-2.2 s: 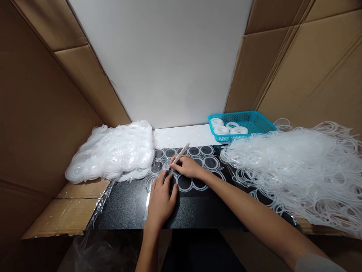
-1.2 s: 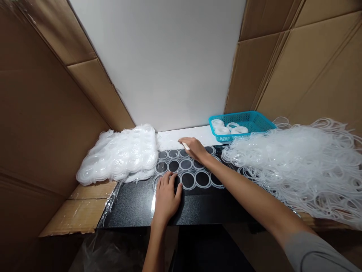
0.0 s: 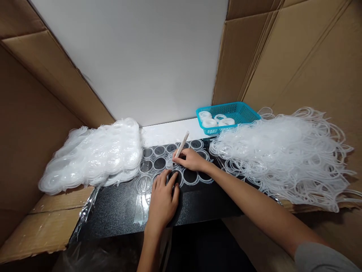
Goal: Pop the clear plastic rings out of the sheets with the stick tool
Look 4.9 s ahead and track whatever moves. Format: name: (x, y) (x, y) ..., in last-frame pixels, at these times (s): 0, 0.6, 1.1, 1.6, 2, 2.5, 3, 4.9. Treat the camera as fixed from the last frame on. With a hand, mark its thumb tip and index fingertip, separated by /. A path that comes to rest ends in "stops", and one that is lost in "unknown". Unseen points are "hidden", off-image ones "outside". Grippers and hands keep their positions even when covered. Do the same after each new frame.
white stick tool: (182, 146) (177, 158) (192, 144) (196, 143) (192, 160) (204, 135) (215, 138) (200, 140)
bunch of clear plastic rings: (171, 162) (173, 150) (184, 156) (184, 158) (182, 158) (200, 135) (199, 152) (192, 143)
left hand: (175, 184)/(178, 173) (174, 186)/(181, 174) (179, 183)/(184, 171) (190, 179)/(193, 168) (191, 179)/(192, 167) (190, 179)/(191, 168) (210, 177)/(205, 164) (199, 151)/(197, 153)
right hand: (173, 160)/(172, 161) (175, 153)/(169, 153) (184, 154)/(182, 156) (186, 156)/(186, 157) (185, 160)/(180, 161) (202, 135)/(195, 133) (200, 150)/(199, 152) (194, 141)/(191, 144)

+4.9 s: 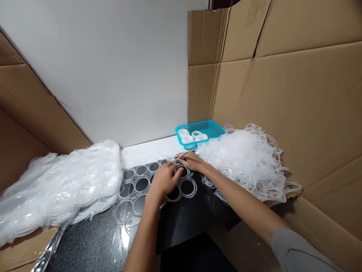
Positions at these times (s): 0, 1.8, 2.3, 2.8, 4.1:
white stick tool: (182, 157) hidden (170, 150) (174, 150) (170, 152)
bunch of clear plastic rings: (175, 161) hidden (163, 158) (163, 164) (162, 163)
left hand: (180, 168)/(180, 170) (174, 166)/(174, 157) (154, 158)/(157, 152) (161, 169)/(164, 160) (172, 177)/(170, 177)

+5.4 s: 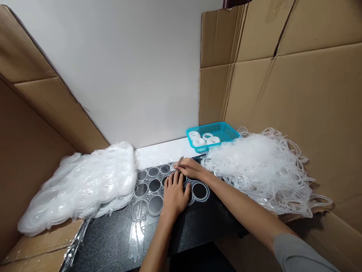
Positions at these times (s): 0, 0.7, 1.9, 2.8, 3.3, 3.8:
white stick tool: (179, 163) (182, 167) (235, 104) (300, 117) (312, 121) (359, 155)
bunch of clear plastic rings: (174, 168) (174, 168) (207, 124) (270, 130) hidden hidden
loose clear plastic ring: hidden hidden (190, 172) (193, 157) (255, 143) hidden
left hand: (188, 183)/(183, 173) (188, 183)/(183, 173) (184, 181)/(183, 174) (191, 157)/(192, 161) (256, 145)/(260, 139) (220, 163)/(221, 160)
right hand: (175, 167)/(173, 170) (176, 169)/(174, 171) (209, 118)/(208, 121) (272, 126)/(267, 131) (281, 131)/(270, 139) (297, 150)/(275, 151)

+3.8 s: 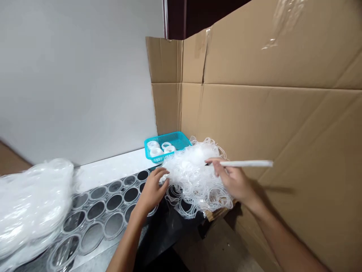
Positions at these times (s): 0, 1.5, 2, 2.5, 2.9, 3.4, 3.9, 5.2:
white stick tool: (243, 164) (158, 210) (182, 265) (184, 241) (153, 194) (158, 196) (159, 200) (141, 210)
clear plastic ring sheet: (103, 210) (103, 204) (115, 233) (116, 244) (124, 240) (126, 237) stops
bunch of clear plastic rings: hidden hidden hidden hidden hidden (141, 215) (140, 214) (120, 232)
left hand: (168, 178)/(171, 174) (16, 266)/(29, 253) unknown
right hand: (214, 163)/(205, 164) (153, 188)/(146, 192) (169, 237)/(164, 247) (155, 227)/(145, 221) (138, 212)/(136, 216) (145, 214)/(145, 216) (145, 217)/(144, 221) (125, 232)/(123, 237)

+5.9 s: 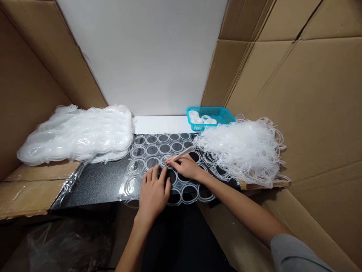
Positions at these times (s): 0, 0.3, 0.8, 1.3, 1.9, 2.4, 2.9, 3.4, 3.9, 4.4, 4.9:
white stick tool: (180, 155) (182, 152) (180, 171) (176, 161) (171, 149) (169, 153) (169, 173) (159, 137) (150, 154) (150, 154) (151, 182)
bunch of clear plastic rings: (165, 162) (166, 161) (165, 162) (159, 161) (151, 161) (152, 163) (152, 163) (148, 143) (134, 169) stops
left hand: (167, 178)/(167, 167) (168, 178)/(168, 168) (168, 179)/(167, 167) (163, 180)/(166, 173) (155, 179)/(151, 164) (152, 174)/(153, 168) (151, 179)/(155, 171) (148, 182)/(149, 171) (136, 186)/(139, 178) stops

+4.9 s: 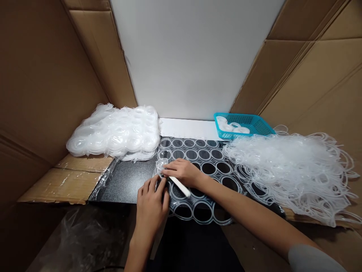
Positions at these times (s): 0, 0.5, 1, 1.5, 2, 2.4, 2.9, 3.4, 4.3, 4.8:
white stick tool: (179, 185) (174, 148) (175, 157) (172, 149) (176, 155) (175, 140) (182, 160) (185, 130) (188, 151) (190, 132)
bunch of clear plastic rings: (162, 166) (162, 152) (157, 157) (158, 156) (162, 154) (162, 154) (162, 154) (173, 133) (174, 152) (185, 131)
left hand: (164, 189)/(166, 178) (163, 190)/(167, 180) (162, 190)/(166, 180) (162, 189)/(166, 180) (166, 186)/(167, 180) (171, 173)/(171, 164) (172, 173)/(171, 163) (171, 174)/(171, 167) (184, 172)/(184, 164) (183, 173)/(184, 166)
right hand: (165, 177)/(161, 175) (166, 149)/(162, 151) (162, 161)/(160, 161) (161, 158)/(158, 161) (165, 157)/(162, 155) (164, 154)/(164, 155) (167, 161)/(162, 161) (173, 134)/(170, 135) (176, 155)/(174, 158) (185, 131)/(179, 132)

